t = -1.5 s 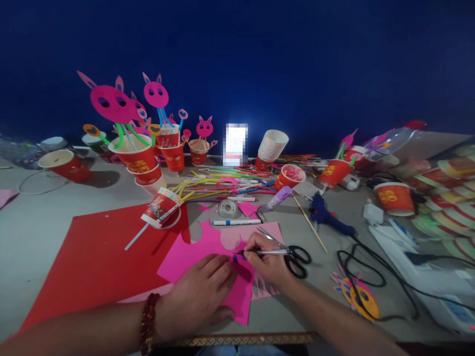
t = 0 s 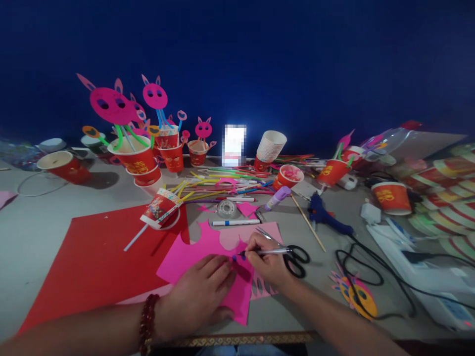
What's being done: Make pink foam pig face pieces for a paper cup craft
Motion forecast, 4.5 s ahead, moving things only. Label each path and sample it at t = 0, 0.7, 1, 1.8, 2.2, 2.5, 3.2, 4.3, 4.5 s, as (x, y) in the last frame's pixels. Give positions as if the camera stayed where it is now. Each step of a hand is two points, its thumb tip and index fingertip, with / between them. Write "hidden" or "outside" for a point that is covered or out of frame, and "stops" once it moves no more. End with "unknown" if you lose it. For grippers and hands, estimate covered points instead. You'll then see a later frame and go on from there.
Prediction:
ballpoint pen: (266, 251) (265, 251) (265, 250) (276, 253) (276, 256) (273, 252) stops
right hand: (248, 251)/(252, 258) (248, 250)/(252, 259) (248, 249)/(251, 257) (258, 252)/(262, 258) stops

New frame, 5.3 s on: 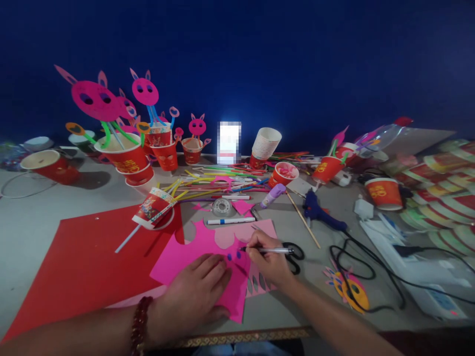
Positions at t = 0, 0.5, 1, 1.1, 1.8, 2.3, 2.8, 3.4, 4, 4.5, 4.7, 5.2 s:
ballpoint pen: (267, 250) (271, 251) (270, 251) (269, 250) (274, 249) (289, 256) (314, 255) (363, 274) (346, 281) (342, 280) (369, 291) (405, 334)
left hand: (229, 313)/(231, 271) (229, 314)/(232, 272) (229, 314)/(231, 272) (229, 314)/(231, 271) (230, 316)/(231, 272) (229, 305)/(231, 274) (224, 318)/(232, 310) (204, 307)/(216, 293) (225, 229)/(233, 222) (257, 215)/(257, 217) (260, 216)/(262, 215) (266, 246)/(273, 244)
right hand: (251, 247)/(252, 255) (253, 249)/(256, 258) (252, 248)/(255, 256) (253, 248)/(255, 256) (256, 246)/(258, 254) (262, 243)/(261, 246) (280, 232)/(277, 232) (316, 239)/(308, 231) (300, 248)/(294, 257) (299, 247)/(293, 254) (316, 247)/(302, 253) (319, 262)/(301, 269)

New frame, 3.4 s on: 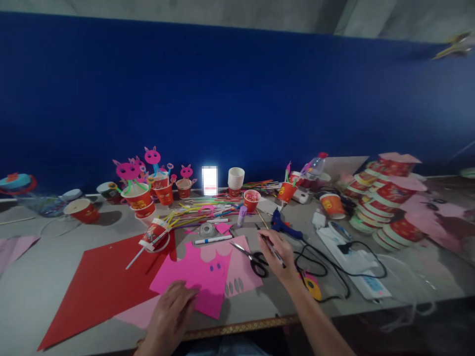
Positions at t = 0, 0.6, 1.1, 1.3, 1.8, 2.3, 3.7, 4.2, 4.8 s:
ballpoint pen: (273, 251) (264, 257) (266, 258) (271, 258) (264, 263) (251, 263) (266, 234) (261, 230) (261, 230)
left hand: (190, 299)/(199, 289) (206, 242)/(212, 236) (233, 232)/(234, 233) (230, 230)/(233, 230) (227, 246)/(233, 245) (228, 262)/(230, 267) (199, 241)/(201, 240) (196, 227)/(200, 227) (191, 239)/(196, 233)
right hand: (262, 240)/(259, 236) (252, 247)/(253, 256) (253, 247)/(254, 256) (259, 244)/(256, 252) (251, 248)/(247, 257) (246, 251)/(244, 268) (255, 242)/(252, 242) (241, 244)/(237, 245) (236, 257)/(232, 259)

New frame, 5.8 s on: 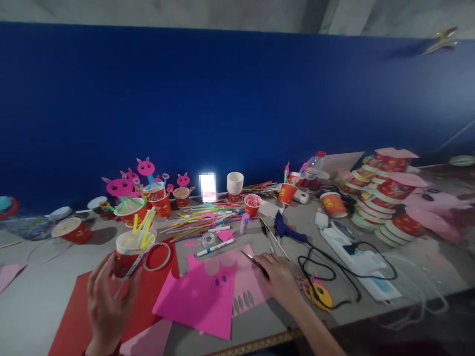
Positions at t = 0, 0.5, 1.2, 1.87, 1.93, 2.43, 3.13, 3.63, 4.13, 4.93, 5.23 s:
white marker with black tip: hidden hidden hidden hidden hidden hidden (210, 206) (223, 271) (317, 266) (239, 280) (239, 281)
paper cup with yellow straws: (129, 255) (140, 254) (156, 252) stops
black-handled scissors: (256, 263) (265, 254) (269, 262) stops
small pink foam scrap: (209, 216) (209, 216) (209, 216) (219, 181) (213, 190) (203, 229) stops
left hand: (142, 266)/(112, 255) (148, 265)/(128, 247) (156, 261)/(147, 245) (155, 261)/(144, 246) (155, 261)/(144, 246) (156, 261)/(145, 246) (152, 262)/(146, 248) (203, 284)/(203, 287) (194, 310)/(189, 325) (211, 315)/(219, 306) (211, 315)/(219, 307)
right hand: (264, 268)/(253, 261) (270, 257)/(262, 250) (209, 233)/(210, 225) (223, 201)/(219, 191) (219, 208)/(215, 199) (215, 213)/(215, 210) (214, 211)/(215, 208) (215, 274)/(218, 273) (289, 253)/(294, 266) (228, 279)/(229, 286) (228, 280)/(228, 286)

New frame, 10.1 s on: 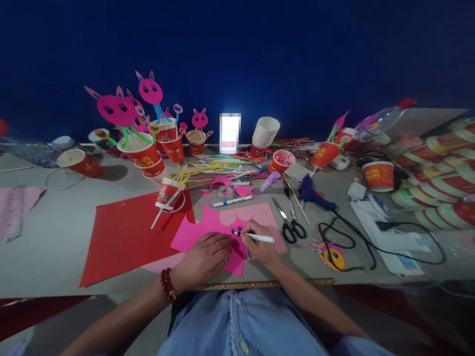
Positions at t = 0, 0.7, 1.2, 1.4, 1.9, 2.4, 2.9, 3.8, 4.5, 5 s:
white marker with black tip: (255, 236) (255, 236) (255, 236) (256, 236) (256, 236) (255, 236) (256, 236) (260, 236) (267, 229) (265, 229)

